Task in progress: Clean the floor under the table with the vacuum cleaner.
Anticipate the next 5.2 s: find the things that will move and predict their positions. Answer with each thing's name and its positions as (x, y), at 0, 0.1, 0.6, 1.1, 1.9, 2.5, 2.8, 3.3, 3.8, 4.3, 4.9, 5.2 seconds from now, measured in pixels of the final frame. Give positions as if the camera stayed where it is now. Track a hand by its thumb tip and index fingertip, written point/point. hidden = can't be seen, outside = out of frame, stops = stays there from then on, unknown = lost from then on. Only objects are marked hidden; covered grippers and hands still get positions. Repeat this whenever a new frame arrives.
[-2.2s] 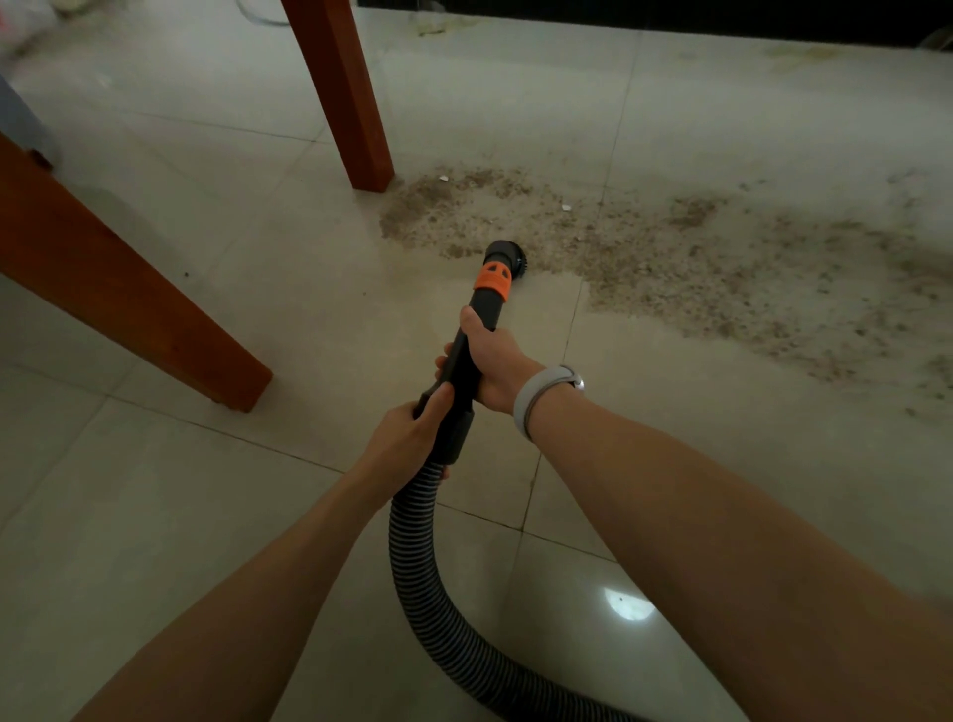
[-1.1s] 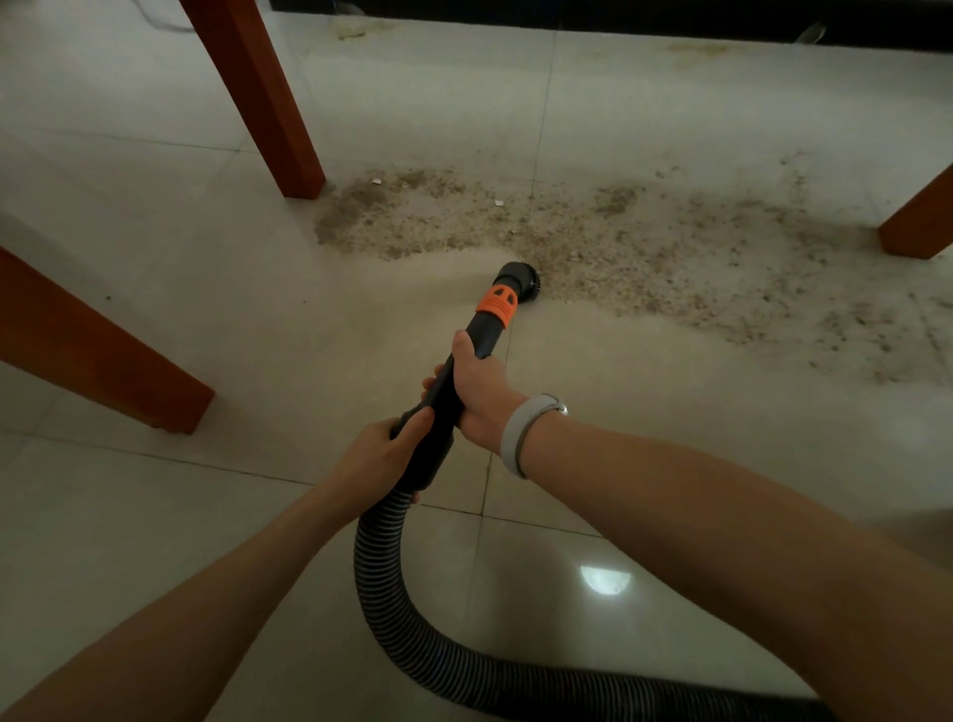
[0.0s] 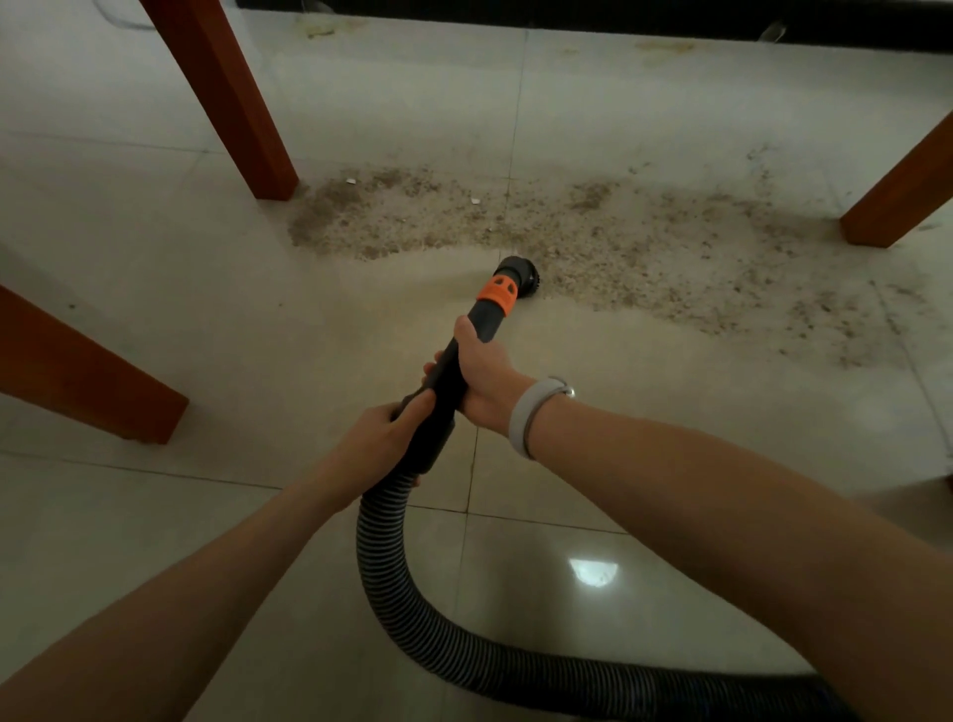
black vacuum hose with orange-collared handle and brush nozzle: (442, 409) (433, 424) (453, 378) (481, 388) (503, 368) (456, 434) (483, 436) (542, 435) (485, 426) (540, 418) (578, 433) (566, 434)
left hand: (434, 389)/(437, 431) (427, 402)/(431, 443) (447, 358)/(451, 406) (474, 370)/(471, 412) (505, 349)/(491, 396) (454, 414)/(451, 464) (484, 414)/(476, 462) (547, 415)/(535, 453) (477, 411)/(484, 452) (537, 403)/(529, 425) (577, 416)/(559, 440) (564, 416)/(547, 438)
right hand: (453, 324)/(448, 345) (449, 336)/(443, 357) (461, 295)/(455, 318) (488, 303)/(478, 326) (511, 284)/(496, 311) (463, 340)/(454, 365) (505, 345)/(488, 370) (578, 349)/(560, 367) (499, 336)/(496, 356) (564, 331)/(551, 351) (619, 353)/(601, 370) (611, 355)/(596, 371)

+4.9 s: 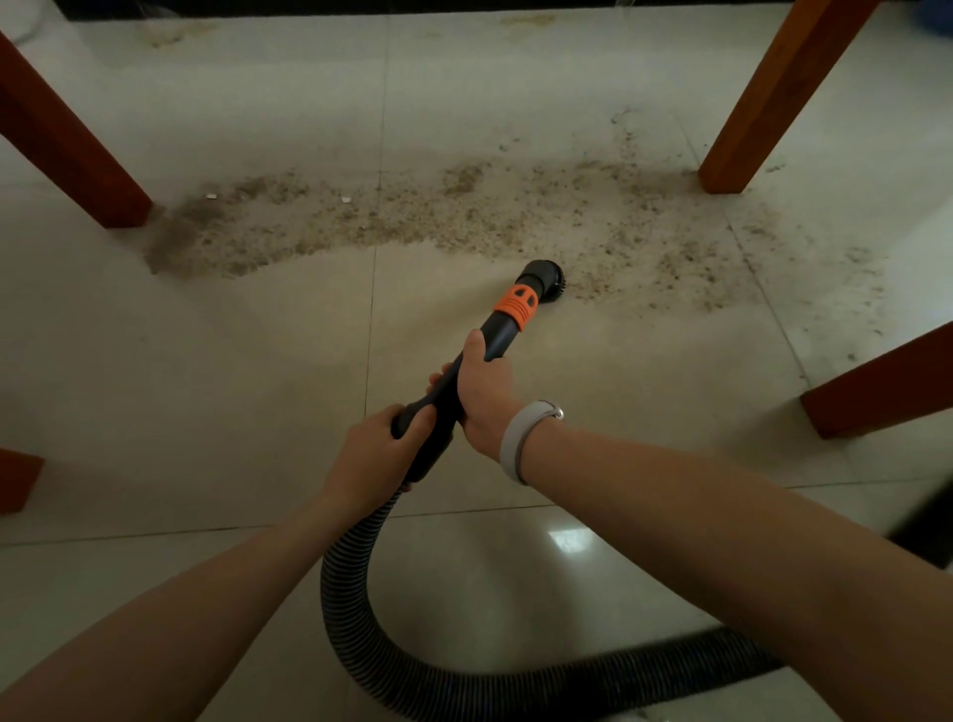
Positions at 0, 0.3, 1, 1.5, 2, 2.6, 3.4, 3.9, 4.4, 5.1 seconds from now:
black vacuum hose with orange-collared handle and brush nozzle: (441, 421) (430, 424) (530, 411) (639, 388) (663, 383) (660, 388) (586, 397) (517, 402) (457, 391) (340, 375)
left hand: (430, 405)/(422, 432) (419, 408)/(413, 431) (523, 399)/(509, 415) (635, 382)/(595, 393) (639, 396)/(603, 393) (638, 402)/(602, 390) (562, 416)/(531, 405) (492, 426)/(468, 422) (439, 425)/(415, 425) (321, 404)/(307, 414)
right hand: (469, 335)/(463, 353) (461, 338)/(457, 356) (571, 345)/(553, 361) (692, 335)/(657, 353) (727, 328)/(697, 348) (722, 332)/(692, 350) (638, 333)/(613, 357) (558, 329)/(536, 355) (484, 312)/(466, 342) (356, 294)/(347, 324)

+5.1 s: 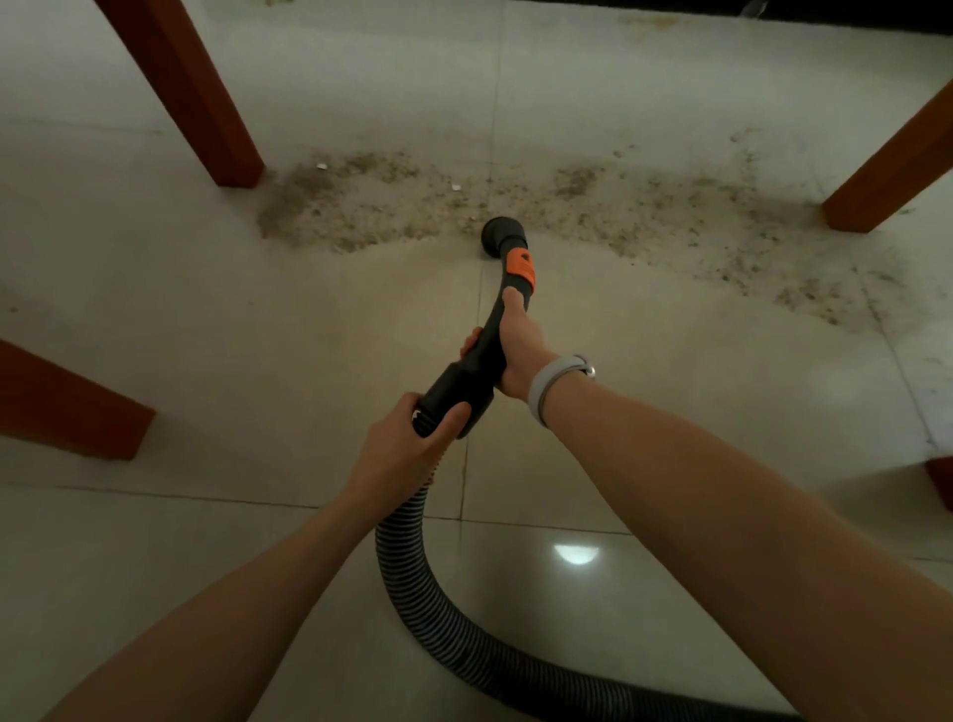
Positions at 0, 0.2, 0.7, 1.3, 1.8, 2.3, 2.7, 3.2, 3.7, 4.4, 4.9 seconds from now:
black vacuum hose with orange-collared handle and brush nozzle: (475, 374) (438, 373) (365, 398) (327, 420) (339, 445) (302, 447) (238, 397) (184, 357) (205, 347) (271, 320) (299, 366)
left hand: (461, 403)/(441, 409) (419, 404)/(399, 412) (353, 433)/(338, 441) (325, 459)/(322, 466) (284, 499)/(220, 453) (255, 502)/(214, 447) (255, 506)/(202, 434) stops
right hand: (496, 292)/(483, 322) (456, 290)/(444, 323) (364, 309)/(364, 341) (307, 331)/(311, 361) (299, 355)/(308, 389) (243, 363)/(259, 393) (132, 352)/(164, 367) (59, 321)/(97, 333) (103, 297)/(133, 317) (189, 255)/(215, 284) (224, 294)/(246, 319)

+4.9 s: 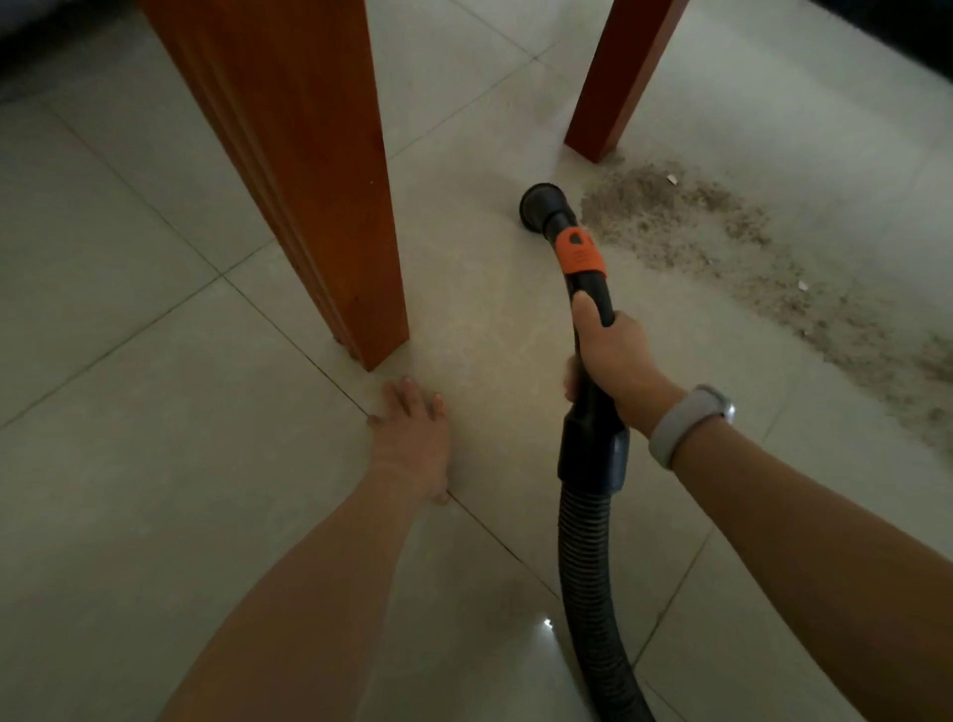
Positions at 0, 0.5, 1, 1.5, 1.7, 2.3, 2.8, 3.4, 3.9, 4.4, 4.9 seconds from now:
black vacuum hose with orange-collared handle and brush nozzle: (596, 414) (603, 418) (596, 315) (601, 421) (629, 465) (609, 368) (584, 419) (635, 521) (646, 418) (674, 470) (737, 513)
left hand: (442, 488)/(433, 385) (481, 482)/(435, 387) (475, 484)/(436, 378) (477, 482)/(436, 376) (477, 484)/(435, 377) (474, 480)/(436, 376) (478, 480)/(437, 376) (509, 496)/(455, 406) stops
right hand: (574, 295)/(575, 331) (590, 299)/(591, 331) (592, 212)/(587, 251) (587, 298)/(587, 335) (614, 336)/(612, 370) (605, 255)/(600, 294) (564, 298)/(570, 330) (634, 386)/(628, 422) (644, 303)/(640, 341) (684, 348)/(673, 384) (752, 392)/(738, 427)

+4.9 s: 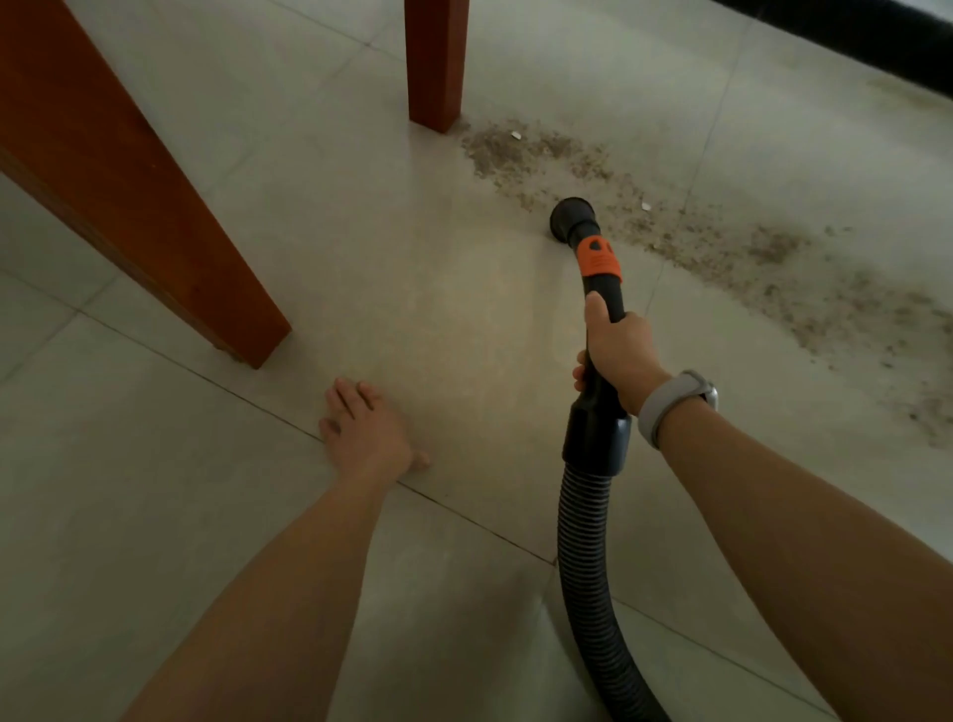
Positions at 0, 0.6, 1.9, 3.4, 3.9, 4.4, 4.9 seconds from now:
black vacuum hose with orange-collared handle and brush nozzle: (600, 403) (661, 430) (712, 422) (770, 411) (766, 411) (761, 440) (799, 424)
left hand: (424, 453)/(353, 379) (609, 422)/(575, 415) (736, 427)/(692, 476) (791, 409)/(751, 481) (806, 411)/(762, 477) (842, 460)/(777, 517) (840, 424)/(806, 498)
right hand: (587, 297)/(585, 330) (673, 323)/(657, 366) (724, 327)/(712, 365) (782, 318)/(759, 359) (774, 318)/(745, 353) (779, 344)/(729, 368) (811, 329)/(765, 361)

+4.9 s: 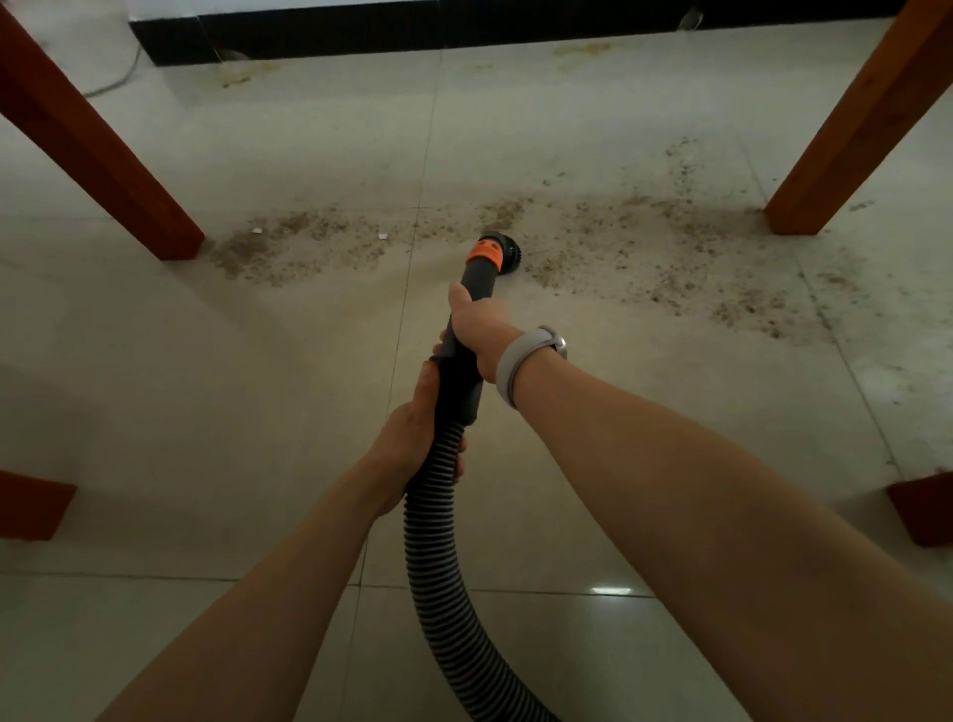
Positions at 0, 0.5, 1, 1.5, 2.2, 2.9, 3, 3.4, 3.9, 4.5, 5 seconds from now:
black vacuum hose with orange-collared handle and brush nozzle: (460, 366) (479, 361) (456, 390) (485, 398) (533, 343) (487, 378) (487, 386) (492, 408) (528, 360) (561, 330) (570, 335)
left hand: (438, 358)/(473, 425) (465, 350)/(490, 419) (439, 383)/(468, 451) (467, 392)/(492, 460) (518, 328)/(533, 405) (472, 373)/(504, 441) (471, 378)/(499, 447) (475, 404)/(496, 474) (512, 343)/(526, 419) (550, 315)/(562, 386) (559, 319)/(568, 390)
right hand: (448, 285)/(443, 325) (474, 283)/(467, 319) (449, 308)/(448, 340) (484, 315)/(479, 348) (528, 264)/(513, 299) (482, 293)/(478, 329) (484, 302)/(480, 334) (503, 320)/(492, 355) (533, 280)/(517, 321) (566, 255)/(552, 292) (576, 262)/(567, 296)

